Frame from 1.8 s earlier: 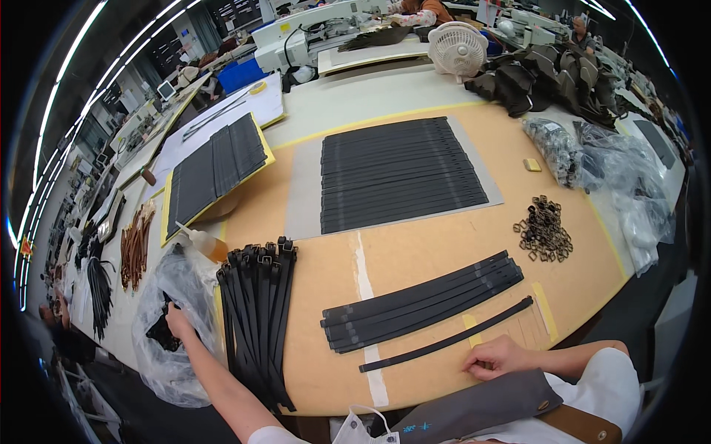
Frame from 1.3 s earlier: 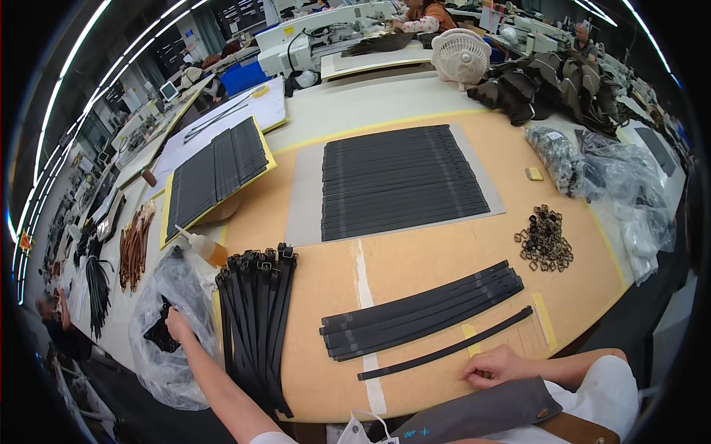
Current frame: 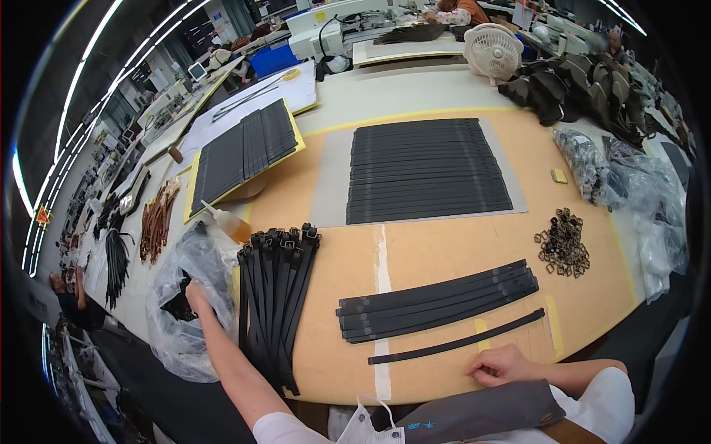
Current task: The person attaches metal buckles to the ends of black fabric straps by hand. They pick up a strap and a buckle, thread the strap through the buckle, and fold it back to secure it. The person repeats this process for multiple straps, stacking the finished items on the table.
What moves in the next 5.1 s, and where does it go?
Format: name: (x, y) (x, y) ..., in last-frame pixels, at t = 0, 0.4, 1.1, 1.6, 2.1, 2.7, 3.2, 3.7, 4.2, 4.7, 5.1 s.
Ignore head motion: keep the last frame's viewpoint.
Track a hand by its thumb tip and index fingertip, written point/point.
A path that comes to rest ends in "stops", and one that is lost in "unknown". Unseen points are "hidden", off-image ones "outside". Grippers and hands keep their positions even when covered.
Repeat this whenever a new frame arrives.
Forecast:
handful of black keeper loops: (187, 282) (187, 281) (186, 268) (511, 223) (539, 212) (563, 238) (568, 237) (563, 237) (574, 241) stops
left hand: (195, 277)/(196, 282) (191, 282)/(191, 281) (198, 271)/(196, 265) (511, 230)/(517, 224) (541, 218)/(544, 213) (562, 243)/(569, 234) (573, 245)/(576, 230) (551, 213)/(546, 207) (574, 239)/(560, 224) (551, 222)/(540, 212) (506, 304)/(508, 297)
right hand: (475, 375)/(471, 373) (475, 375)/(470, 373) (469, 377)/(463, 374) (569, 233)/(563, 231) (552, 234)/(544, 222) (577, 243)/(575, 235) (583, 204)/(556, 213) (586, 204)/(559, 205) (587, 223)/(570, 213) (573, 281)/(575, 261) (555, 293)/(554, 288)

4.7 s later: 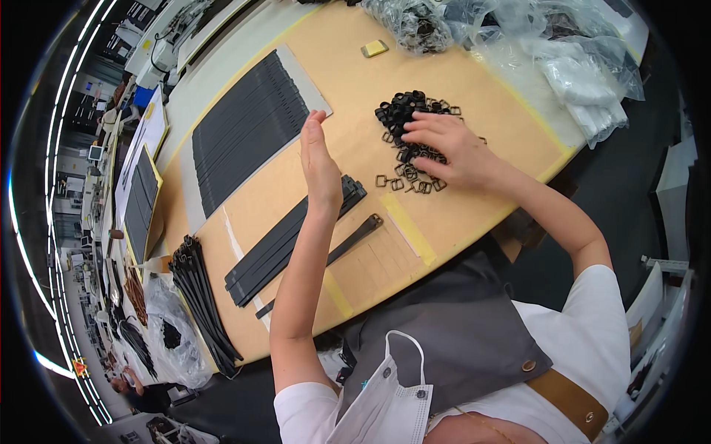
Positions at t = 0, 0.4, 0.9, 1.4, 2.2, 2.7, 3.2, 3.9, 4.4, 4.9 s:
black slotted strap: (302, 246) (302, 246) (302, 246) (288, 239) (288, 252) (284, 268) (291, 259) (290, 262) (297, 269) (296, 268)
single black keeper loop: hidden hidden hidden hidden hidden hidden (424, 143) (377, 203) (352, 227) hidden
left hand: (322, 125)/(323, 115) (323, 230)/(321, 222) (327, 253)/(323, 248) (303, 235)/(294, 222) (308, 255)/(296, 233) (333, 245)/(328, 231) (349, 218)/(343, 207) (356, 227)/(349, 214) (364, 234)/(356, 214) (354, 228)/(345, 216)
right hand: (422, 162)/(410, 139) (401, 187)/(397, 181) (398, 222)/(394, 217) (345, 192)/(343, 179) (342, 214)/(348, 208) (358, 208)/(364, 205) (420, 152)/(428, 142) (380, 201)/(376, 193) (360, 224)/(360, 211) (411, 180)/(410, 168)

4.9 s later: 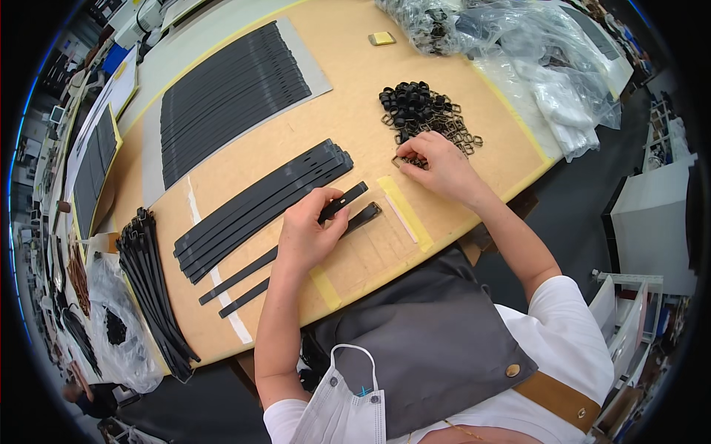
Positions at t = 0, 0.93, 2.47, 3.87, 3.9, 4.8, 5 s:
black slotted strap: (282, 250) (275, 251) (272, 252) (268, 256) (268, 256) (271, 250) (267, 250)
metal buckle: (399, 161) (395, 159) (400, 164) (340, 211) (340, 211) (338, 199) (338, 192)
left hand: (346, 210)/(338, 196) (338, 210)/(331, 197) (336, 212)/(330, 202) (343, 219)/(337, 207) (343, 219)/(336, 207) (339, 210)/(326, 197) (334, 206)/(323, 195)
right hand: (407, 167)/(406, 155) (398, 154)/(394, 146) (404, 173)/(401, 162) (347, 213)/(348, 206) (346, 212)/(346, 205) (336, 189)/(341, 184) (359, 160)/(347, 165)

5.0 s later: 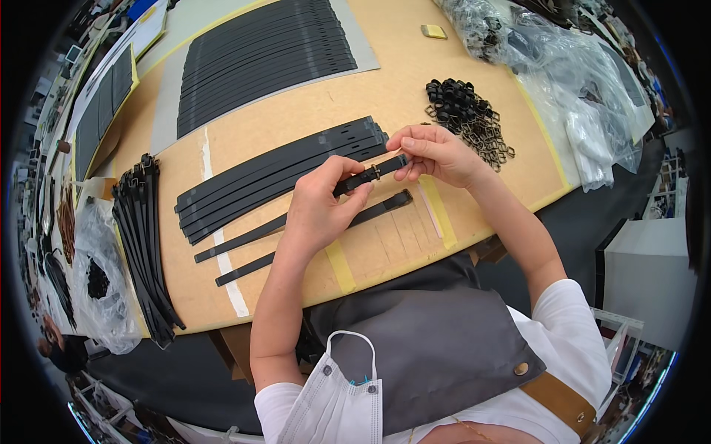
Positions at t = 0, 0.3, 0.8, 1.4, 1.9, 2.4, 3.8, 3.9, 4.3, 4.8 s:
black slotted strap: (292, 219) (292, 224) (294, 221) (295, 224) (294, 223) (296, 223) (295, 234) (294, 234) (294, 231) (289, 236)
left hand: (369, 186)/(359, 171) (372, 194)/(366, 181) (372, 196)/(363, 180) (367, 196)/(359, 184) (366, 197)/(359, 185) (371, 197)/(366, 182) (370, 202)/(372, 184) (370, 201)/(372, 183) (370, 201)/(377, 181) (382, 194)/(378, 203)
right hand: (404, 144)/(389, 146) (391, 175)/(380, 171) (373, 188)/(380, 191) (372, 189)/(381, 190) (373, 190)/(382, 190) (377, 188)/(381, 188) (372, 192)/(356, 191) (373, 193)/(357, 192) (373, 196)/(368, 197) (382, 185)/(380, 178)

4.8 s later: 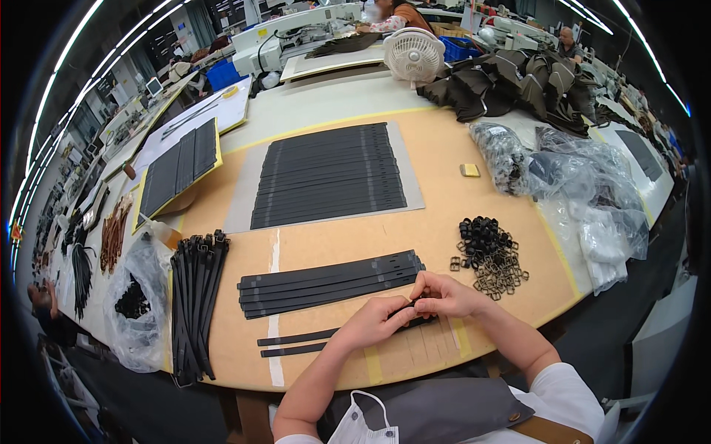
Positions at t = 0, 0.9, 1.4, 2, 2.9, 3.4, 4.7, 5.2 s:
left hand: (415, 311)/(411, 318) (416, 311)/(411, 324) (414, 313)/(407, 325) (412, 315)/(401, 315) (403, 310)/(409, 299) (402, 309)/(404, 301) (337, 289)/(314, 256) (339, 279)/(316, 250)
right hand: (416, 304)/(415, 299) (413, 312)/(411, 305) (416, 309)/(415, 306) (414, 307)/(417, 309) (410, 311)/(418, 307) (347, 218)/(343, 209) (414, 291)/(415, 289) (412, 281)/(413, 277)

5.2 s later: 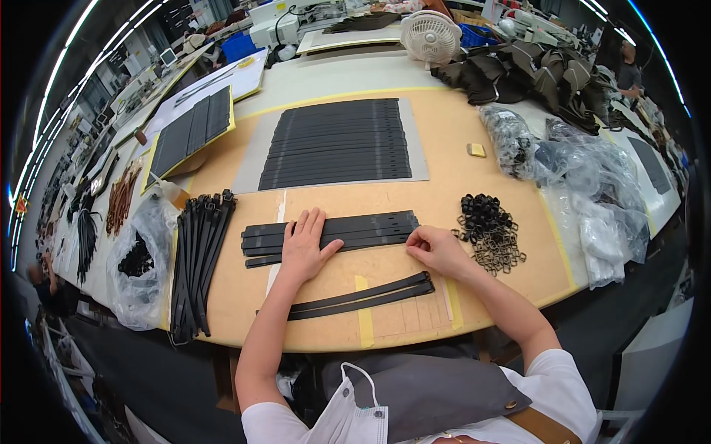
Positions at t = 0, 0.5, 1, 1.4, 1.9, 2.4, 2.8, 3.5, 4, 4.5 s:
black slotted strap: (334, 249) (334, 249) (334, 249) (334, 249) (334, 249) (333, 252) (331, 253) (334, 250) (336, 268) (338, 268)
left hand: (341, 242)/(321, 212) (341, 243)/(322, 212) (360, 248)/(342, 215) (364, 251)/(346, 218) (363, 250)/(346, 218) (364, 251)/(346, 218) (367, 251)/(349, 219) (307, 239)/(314, 224) (379, 266)/(381, 244) (406, 260)/(403, 245)
right hand: (411, 249)/(412, 245) (414, 253)/(415, 248) (418, 244)/(420, 232) (419, 242)/(422, 229) (413, 244)/(416, 236) (411, 247)/(416, 239) (411, 247)/(412, 240) (415, 234)/(416, 236) (412, 243)/(412, 247) (414, 246)/(415, 249)

